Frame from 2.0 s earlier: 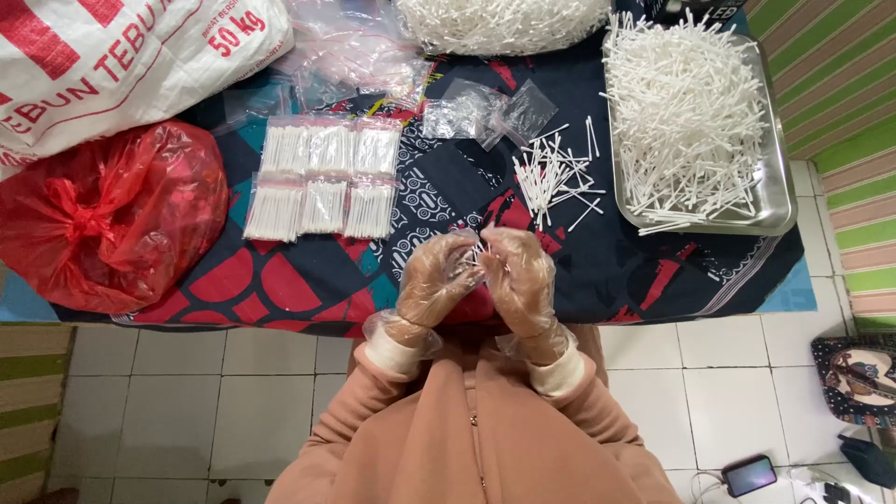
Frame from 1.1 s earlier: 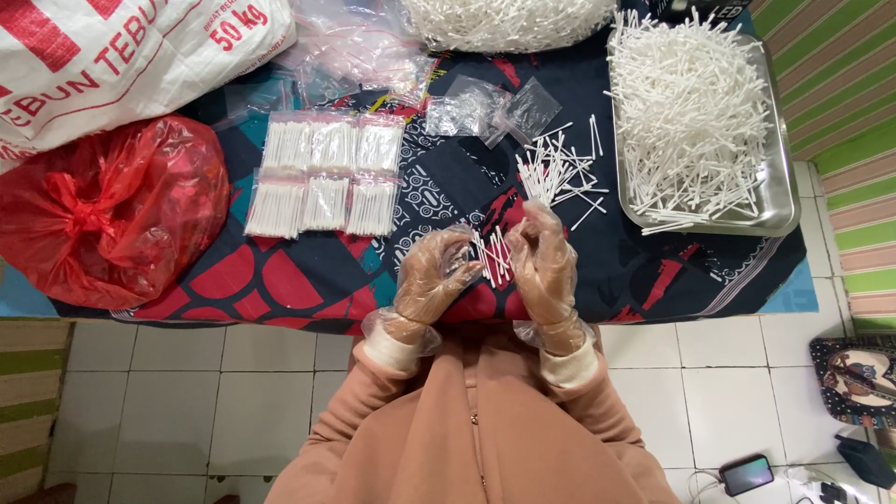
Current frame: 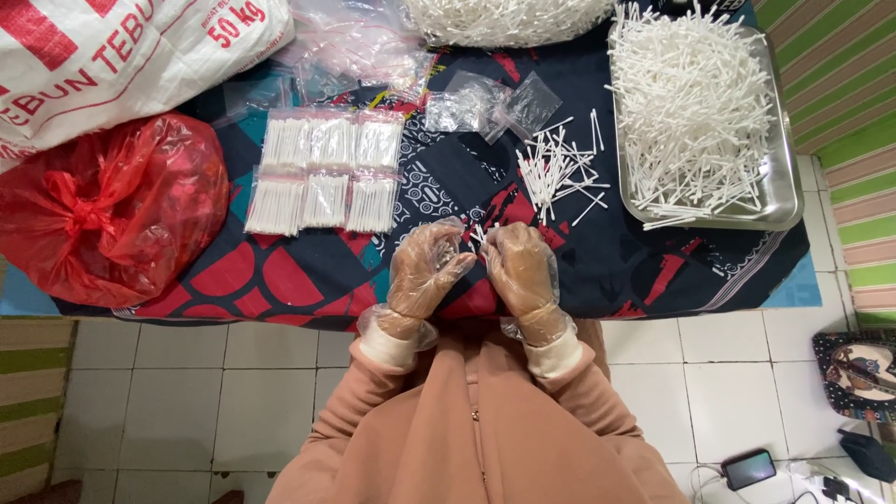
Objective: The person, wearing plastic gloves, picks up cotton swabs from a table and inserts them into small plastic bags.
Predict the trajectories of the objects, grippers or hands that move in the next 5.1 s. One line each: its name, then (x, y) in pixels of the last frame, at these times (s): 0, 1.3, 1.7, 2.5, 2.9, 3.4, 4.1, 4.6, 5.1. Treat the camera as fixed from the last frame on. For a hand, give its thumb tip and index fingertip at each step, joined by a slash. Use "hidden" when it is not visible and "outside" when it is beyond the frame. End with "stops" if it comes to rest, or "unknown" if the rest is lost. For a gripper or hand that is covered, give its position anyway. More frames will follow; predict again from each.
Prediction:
small clear zip bag of cotton swabs: (448, 253) (471, 260) (461, 255) (462, 257) (466, 260) (470, 260) (458, 253) (459, 256) (472, 263)
left hand: (474, 255)/(458, 228) (500, 267)/(492, 237) (485, 261)/(474, 234) (490, 261)/(479, 232) (497, 266)/(483, 234) (490, 266)/(485, 238) (484, 258)/(471, 230) (484, 258)/(469, 227) (497, 269)/(483, 240)
right hand: (487, 249)/(490, 244) (479, 255)/(480, 251) (484, 248)/(506, 227) (509, 235)/(511, 230) (522, 232)/(539, 220) (473, 252)/(475, 247) (494, 243)/(508, 231) (512, 234)/(512, 224) (485, 250)/(494, 248)

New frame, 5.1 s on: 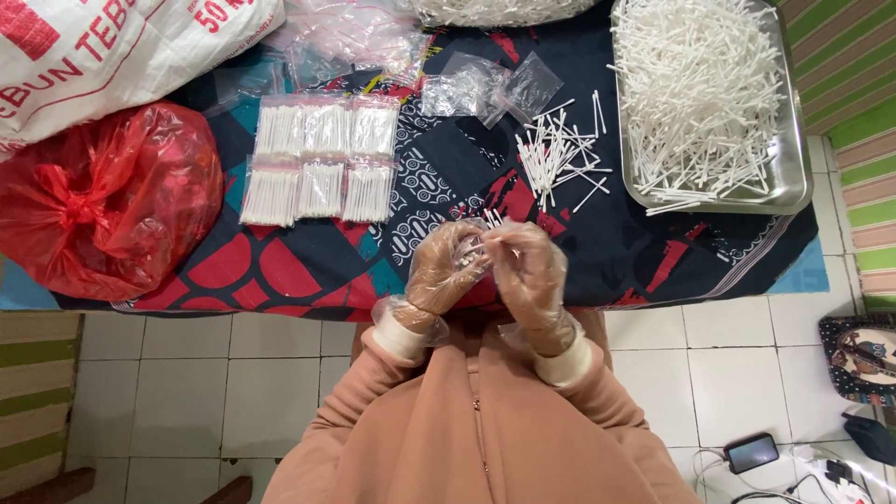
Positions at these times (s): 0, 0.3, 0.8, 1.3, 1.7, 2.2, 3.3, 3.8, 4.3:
small clear zip bag of cotton swabs: (470, 252) (465, 250) (462, 249) (466, 252) (473, 255) (468, 250) (478, 236) (475, 239) (481, 243)
left hand: (496, 258)/(482, 229) (491, 256)/(477, 228) (493, 250)/(472, 213) (497, 255)/(480, 223) (500, 257)/(491, 232) (485, 249)/(483, 232) (480, 249)/(481, 244) (470, 252)/(469, 244) (490, 261)/(479, 265)
right hand: (482, 239)/(491, 237) (484, 231)/(484, 223) (498, 231)/(509, 228) (530, 214)/(547, 181) (481, 242)/(505, 229) (477, 243)/(483, 223) (479, 251)/(480, 238) (475, 255)/(489, 256) (472, 252)/(480, 246)

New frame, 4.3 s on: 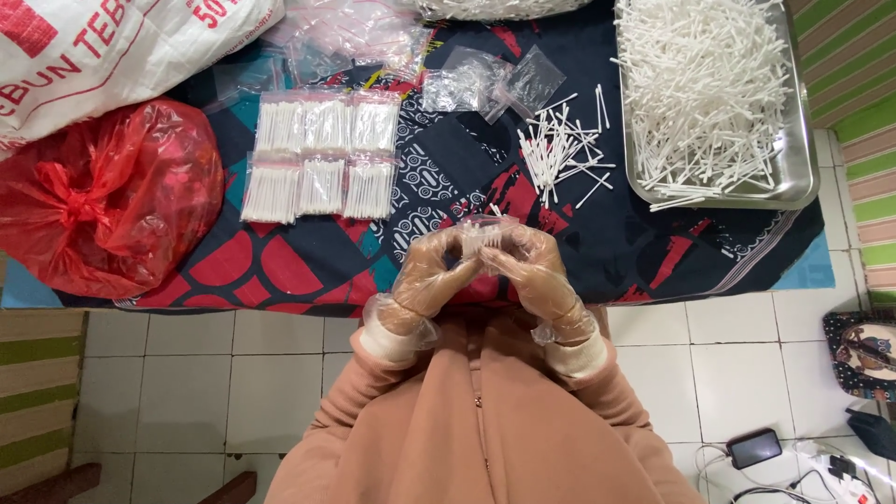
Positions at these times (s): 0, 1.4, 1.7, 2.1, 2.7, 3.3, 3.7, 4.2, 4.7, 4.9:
small clear zip bag of cotton swabs: (482, 238) (487, 247) (479, 251) (467, 234) (458, 232) (465, 239) (480, 246) (478, 249) (456, 224) (457, 224)
white cotton swab: hidden hidden hidden (502, 216) (502, 217) (536, 197) (504, 234) (489, 241) hidden hidden
left hand: (491, 257)/(480, 260) (478, 248)/(476, 243) (491, 264)/(485, 238) (477, 236)/(491, 224) (477, 230)/(474, 223) (484, 238)/(479, 234) (495, 252)/(496, 245) (491, 246)/(499, 245) (443, 225)/(457, 199) (454, 223)/(459, 195)
right hand: (473, 248)/(481, 242) (480, 254)/(485, 244) (471, 260)/(473, 241) (506, 227)/(507, 214) (506, 221)/(511, 216) (530, 203)/(536, 187) (521, 226)/(539, 226) (500, 225)/(500, 228) (501, 226)/(506, 226) (508, 221)/(511, 222)

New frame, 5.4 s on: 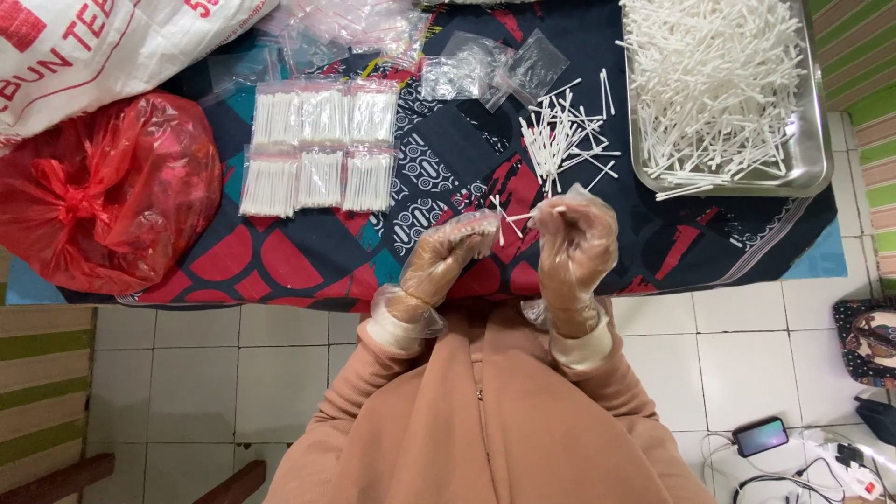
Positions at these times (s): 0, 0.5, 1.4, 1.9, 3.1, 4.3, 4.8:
small clear zip bag of cotton swabs: (476, 232) (478, 245) (466, 231) (468, 234) (474, 253) stops
white cotton swab: (521, 217) (489, 232) hidden hidden hidden hidden hidden
white cotton swab: (500, 221) (500, 221) (497, 203) (525, 197) (483, 240) hidden hidden
left hand: (481, 232)/(493, 222) (492, 245)/(501, 257) (476, 230)/(481, 221) (481, 238)/(485, 223) (482, 261)/(482, 274) (462, 231)/(472, 230) (469, 234)/(469, 235)
right hand: (548, 209)/(560, 207) (493, 225)/(498, 223) (500, 210)/(509, 210) (523, 199)/(523, 179) (477, 233)/(486, 228) (496, 232)/(492, 238) (491, 234)/(487, 237)

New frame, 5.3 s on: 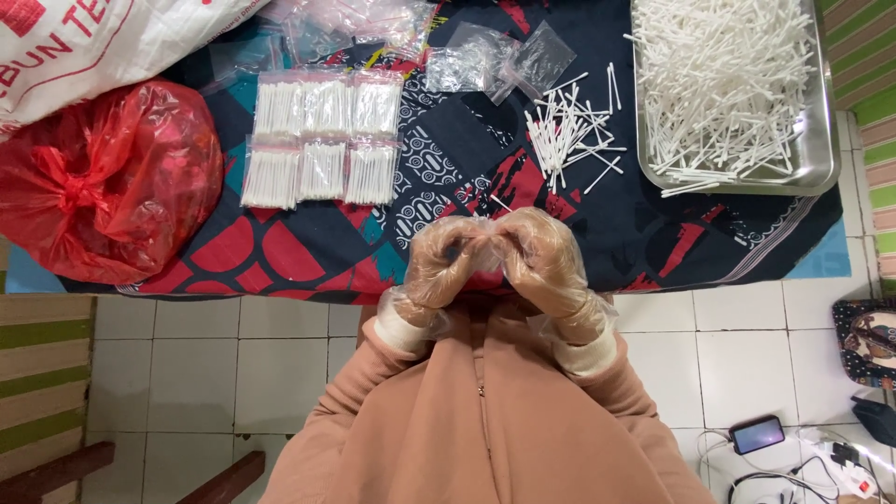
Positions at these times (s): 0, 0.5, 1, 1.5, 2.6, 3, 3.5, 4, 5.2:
small clear zip bag of cotton swabs: (484, 248) (479, 232) (474, 229) (431, 165) (375, 102) stops
small bunch of loose white cotton swabs: (566, 129) (566, 129) (566, 129) (566, 129) (566, 129) (566, 129) (566, 129) (569, 134) (534, 153)
left hand: (493, 235)/(492, 232) (485, 227)/(483, 233) (471, 225)/(477, 236) (409, 154)/(418, 165) (355, 106)/(356, 108) (358, 111)/(361, 102) (468, 103)/(466, 92) (580, 112)/(582, 75) (519, 124)/(508, 135)
right hand: (491, 232)/(494, 235) (477, 230)/(466, 232) (473, 221)/(466, 225) (429, 173)/(438, 176) (383, 112)/(390, 112) (389, 120)/(387, 100) (515, 127)/(524, 85) (580, 121)/(604, 83) (545, 167)/(547, 139)

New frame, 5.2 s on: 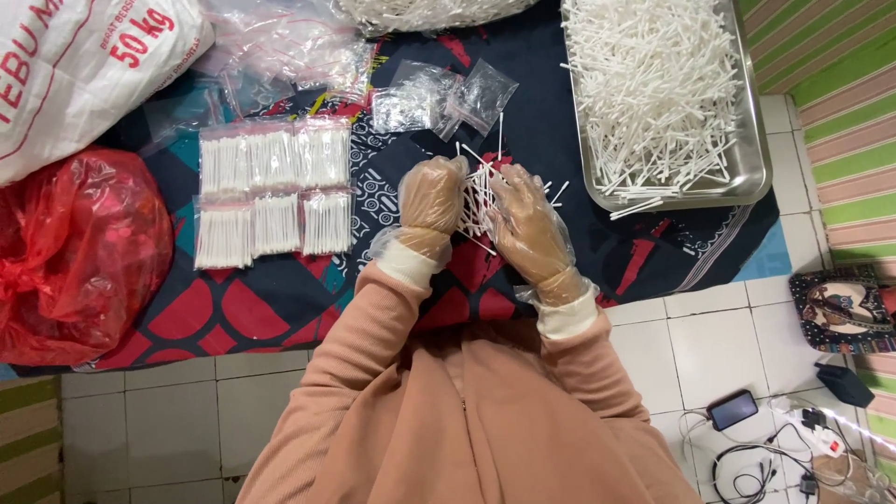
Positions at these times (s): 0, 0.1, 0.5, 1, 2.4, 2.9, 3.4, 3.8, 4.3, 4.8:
white cotton swab: hidden (490, 191) (482, 218) (451, 263) (443, 257) hidden hidden hidden hidden hidden
left hand: (463, 170)/(454, 183) (457, 175)/(449, 184) (491, 221)/(480, 216) (451, 241)/(450, 250) (447, 265)/(442, 265) (460, 211)/(453, 213) (471, 235)/(464, 233) (444, 259)/(436, 261) (468, 231)/(461, 227) (479, 228)/(474, 226)
right hand: (491, 213)/(490, 186) (484, 219)/(490, 193) (487, 223)/(491, 202) (455, 278)/(451, 275) (452, 283)/(462, 286) (478, 237)/(474, 226) (480, 239)/(472, 233) (447, 264)/(446, 264) (489, 237)/(498, 234) (498, 238)/(498, 239)

